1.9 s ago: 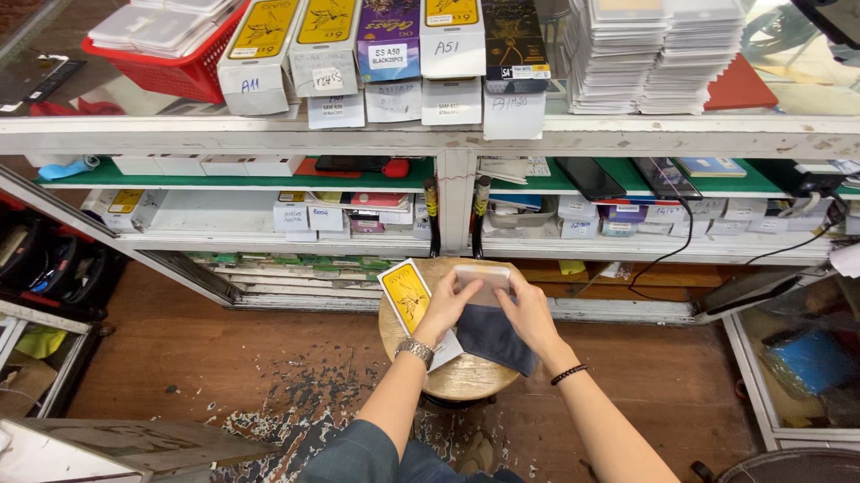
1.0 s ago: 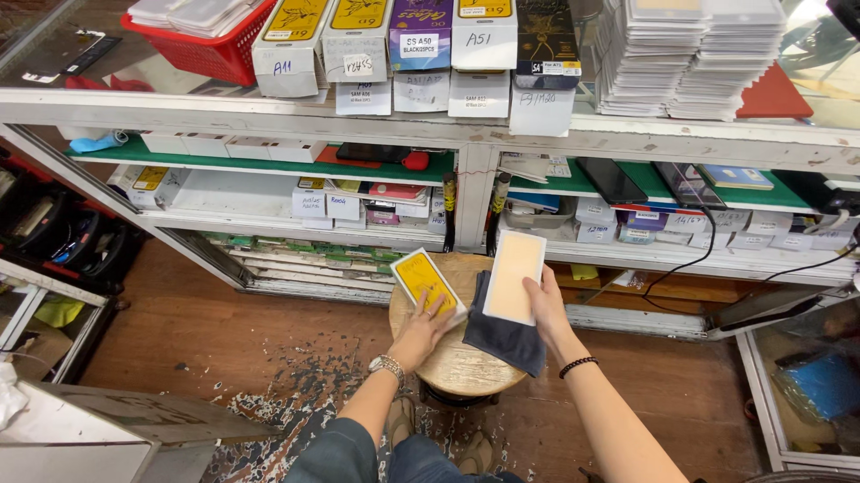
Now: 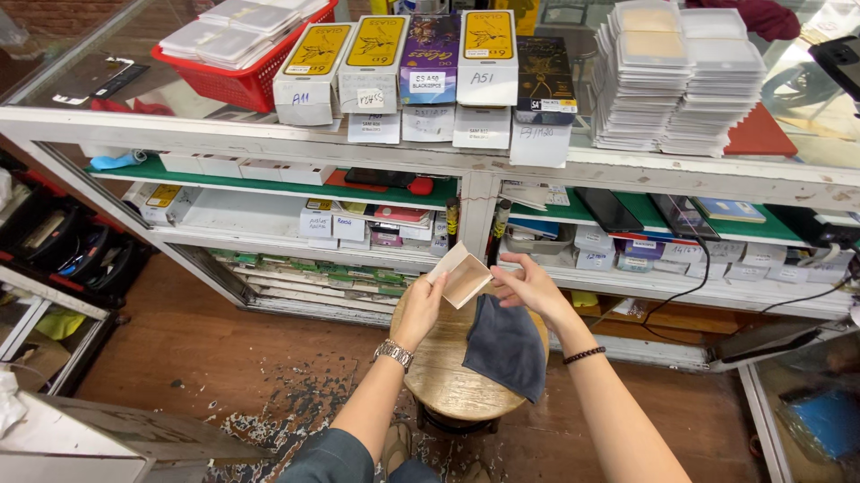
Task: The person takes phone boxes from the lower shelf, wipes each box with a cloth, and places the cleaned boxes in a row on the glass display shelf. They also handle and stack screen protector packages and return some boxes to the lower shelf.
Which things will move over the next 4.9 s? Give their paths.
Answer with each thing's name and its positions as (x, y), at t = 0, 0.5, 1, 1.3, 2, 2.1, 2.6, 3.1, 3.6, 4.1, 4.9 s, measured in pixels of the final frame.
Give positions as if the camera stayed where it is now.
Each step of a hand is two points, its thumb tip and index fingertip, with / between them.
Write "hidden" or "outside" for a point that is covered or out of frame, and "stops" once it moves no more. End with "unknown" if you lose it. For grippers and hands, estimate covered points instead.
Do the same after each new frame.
white box with yellow label: (458, 275) (445, 280) (337, 299) (249, 293) (195, 229) (192, 217) (168, 207) (144, 204) stops
left hand: (445, 274)/(444, 282) (435, 271)/(440, 272) (340, 314)/(338, 268) (266, 318)/(251, 264) (199, 253)/(189, 252) (204, 240)/(182, 245) (203, 235)/(158, 224) (180, 212)/(145, 208) (204, 217)/(207, 220) (286, 224)/(292, 232) (479, 249)/(484, 261)
right hand: (497, 267)/(503, 260) (478, 252)/(464, 291) (367, 264)/(366, 291) (300, 268)/(302, 286) (205, 243)/(255, 233) (200, 233)/(251, 226) (182, 216)/(228, 210) (172, 200)/(186, 203) (205, 207)/(215, 217) (289, 228)/(287, 232) (508, 253)/(506, 247)

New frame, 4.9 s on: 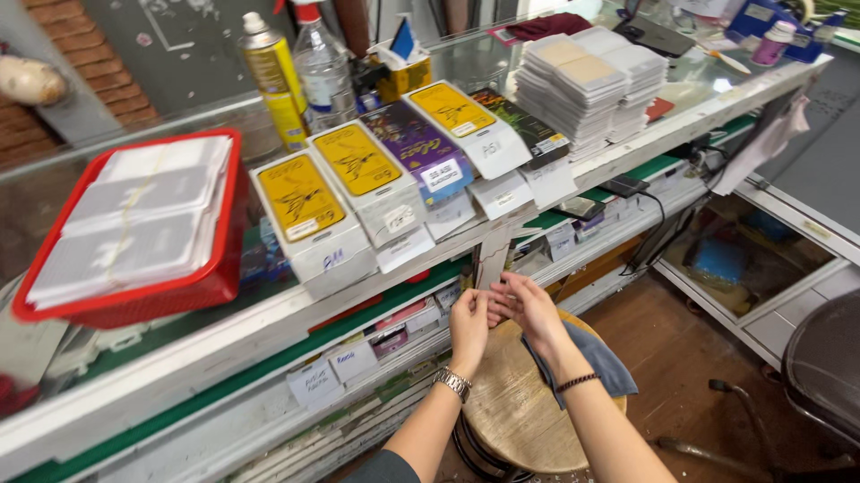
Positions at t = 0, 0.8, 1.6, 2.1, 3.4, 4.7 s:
flat black printed package: (521, 123) (521, 123) (521, 123) (549, 144) (520, 328) (521, 324)
white box with yellow label, marked F9/A20: (548, 180) (548, 180) (548, 180) (596, 200) (472, 383) (489, 358)
left hand: (483, 291)/(493, 298) (501, 237)/(508, 237) (478, 250)/(483, 247) (527, 172)/(480, 194) (437, 388)/(444, 378) (479, 370)/(443, 371)
right hand: (514, 278)/(503, 274) (560, 181)/(544, 185) (512, 146)/(514, 142) (589, 175)/(579, 173) (504, 324)/(488, 313) (516, 332)/(488, 352)

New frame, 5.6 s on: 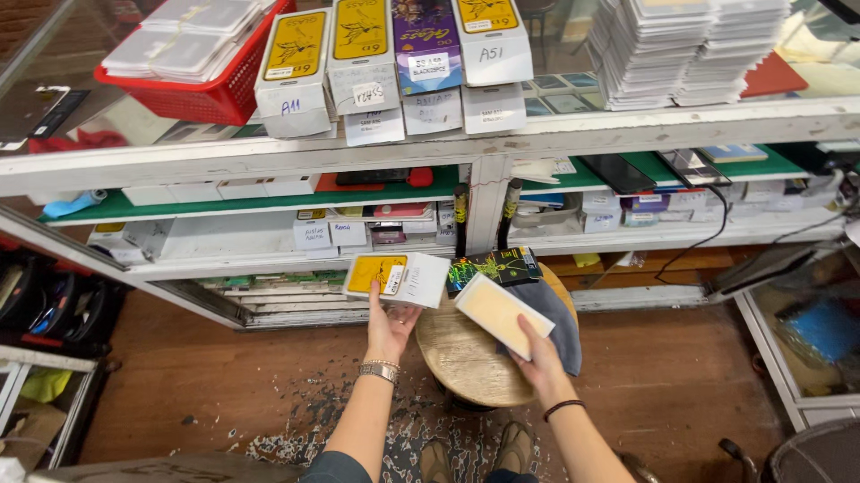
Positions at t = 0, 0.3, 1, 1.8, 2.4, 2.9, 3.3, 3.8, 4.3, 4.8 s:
dark grey cloth: (551, 319) (551, 319) (530, 317) (570, 292) (603, 268) (609, 257) (604, 281) (618, 298) (575, 339) (565, 317)
white box with yellow label, marked F9/A20: (396, 279) (412, 284) (435, 305) (522, 302) (539, 306) (586, 342) (612, 343) (510, 302) (515, 320) (499, 310)
stack of cream screen protector sleeves: (504, 315) (465, 337) (484, 345) stops
left hand: (374, 282)/(397, 287) (395, 287)/(428, 291) (403, 301)/(434, 302) (477, 294)/(495, 288) (495, 291)/(499, 291) (544, 337)/(513, 306) (544, 348)/(519, 305) (454, 283)/(447, 281) (460, 294)/(481, 291) (451, 288)/(461, 289)
right hand: (520, 314)/(517, 310) (481, 330)/(484, 329) (528, 340)/(534, 306) (543, 281)/(559, 267) (582, 248)/(596, 243) (570, 243)/(569, 234) (567, 258)/(558, 251) (584, 277)/(578, 269) (549, 349)/(536, 311) (533, 312)/(532, 286)

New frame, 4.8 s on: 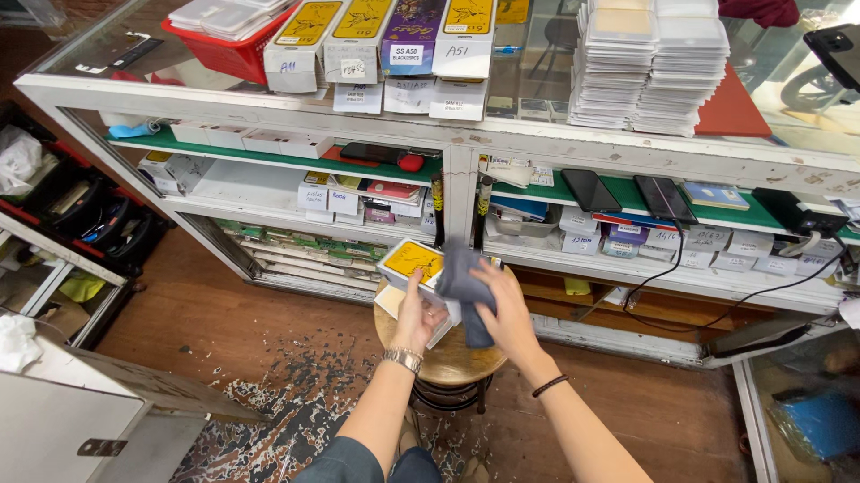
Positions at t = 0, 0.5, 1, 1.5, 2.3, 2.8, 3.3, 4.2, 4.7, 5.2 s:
dark grey cloth: (466, 286) (529, 321) (449, 306) (425, 323) (445, 256) (420, 263) (489, 285) (408, 287) (398, 260) (412, 270)
white box with yellow label, marked F9/A20: (418, 271) (439, 239) (415, 232) stops
stack of cream screen protector sleeves: (391, 302) (391, 302) (402, 287) (390, 280) (380, 277) (372, 270) (390, 284) (372, 257) stops
left hand: (418, 269)/(432, 276) (445, 250)/(443, 259) (390, 297)/(360, 302) (410, 313)/(408, 317) (407, 307)/(397, 304) (411, 310)/(402, 295) (408, 294)/(399, 290) (404, 288)/(401, 275) (404, 299)/(396, 278) (367, 262)/(386, 260)
right hand: (478, 302)/(480, 276) (536, 321)/(545, 319) (463, 313)/(465, 299) (432, 336)/(438, 319) (466, 258)/(470, 247) (432, 269)/(450, 260) (506, 280)/(506, 278) (420, 292)/(430, 283) (419, 272)/(431, 254) (436, 290)/(442, 259)

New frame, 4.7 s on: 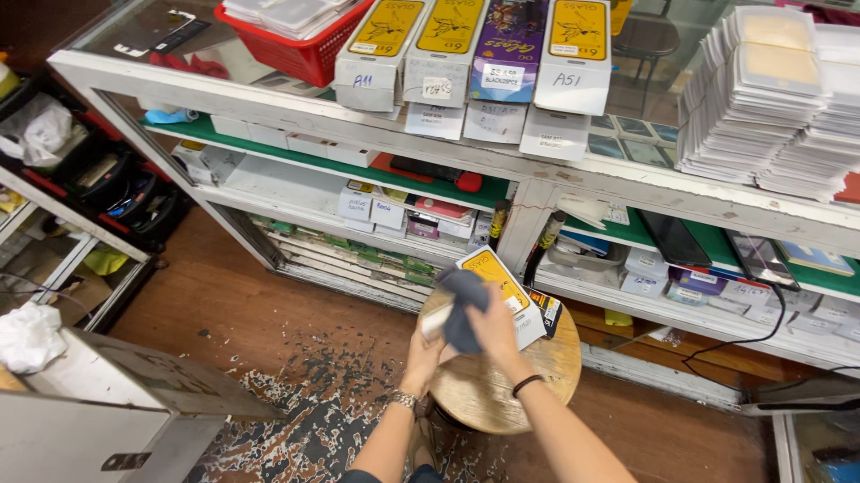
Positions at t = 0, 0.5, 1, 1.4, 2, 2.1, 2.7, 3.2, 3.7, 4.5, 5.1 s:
dark grey cloth: (464, 309) (499, 347) (548, 391) (572, 408) stops
stack of cream screen protector sleeves: (437, 321) (437, 313) (458, 329) (468, 340) (495, 313) (498, 312) (530, 325) (552, 347) (539, 349) (507, 325) (456, 335)
left hand: (449, 331)/(440, 305) (415, 289)/(431, 286) (462, 312)/(457, 298) (477, 346)/(470, 320) (477, 314)/(495, 305) (484, 317)/(504, 310) (502, 339)/(509, 324) (520, 352)/(529, 338) (518, 342)/(517, 329) (469, 308)/(483, 307) (403, 308)/(452, 310)
right hand: (469, 306)/(483, 287) (493, 335)/(501, 300) (524, 347)/(551, 318) (484, 352)/(490, 316) (506, 308)/(502, 295) (509, 311)/(513, 290) (578, 325)/(571, 313) (614, 361)/(610, 338) (567, 361)/(560, 340) (538, 335)/(532, 316) (458, 354)/(468, 328)

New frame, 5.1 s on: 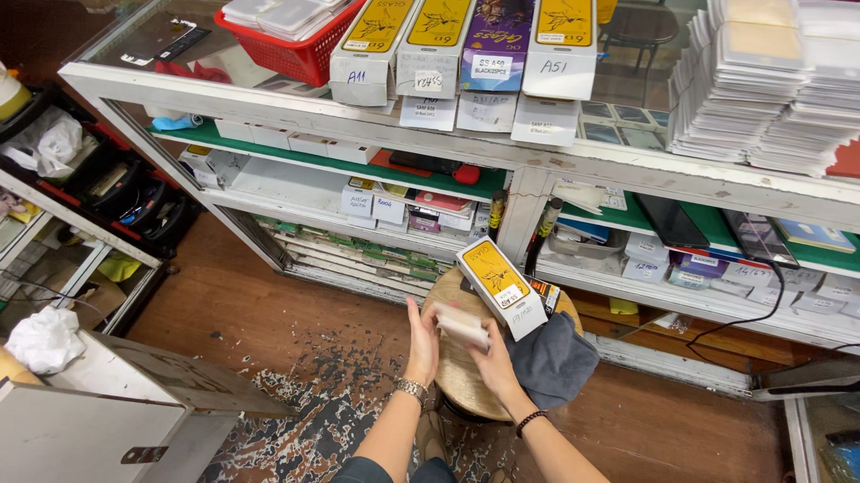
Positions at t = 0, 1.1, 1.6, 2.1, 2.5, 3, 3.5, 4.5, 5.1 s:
white box with yellow label, marked F9/A20: (500, 286) (526, 284) (518, 305) (526, 342) (508, 353) (456, 364) (262, 370) (157, 184) (157, 133)
stack of cream screen protector sleeves: (461, 326) (604, 365) (521, 352) (526, 365) (531, 355) hidden hidden hidden hidden
left hand: (407, 301)/(456, 302) (522, 315)/(534, 293) (484, 302)/(488, 287) (497, 344)/(518, 325) (470, 287)/(485, 288) (437, 285)/(459, 286) (359, 285)/(378, 289) (261, 236)/(250, 231) (268, 200)/(234, 180)
right hand: (463, 345)/(473, 320) (624, 364)/(611, 353) (519, 342)/(537, 305) (516, 340)/(527, 311) (528, 314)/(525, 296) (508, 318)/(496, 295) (373, 339)/(390, 294) (288, 222)/(321, 225) (267, 182)/(293, 179)

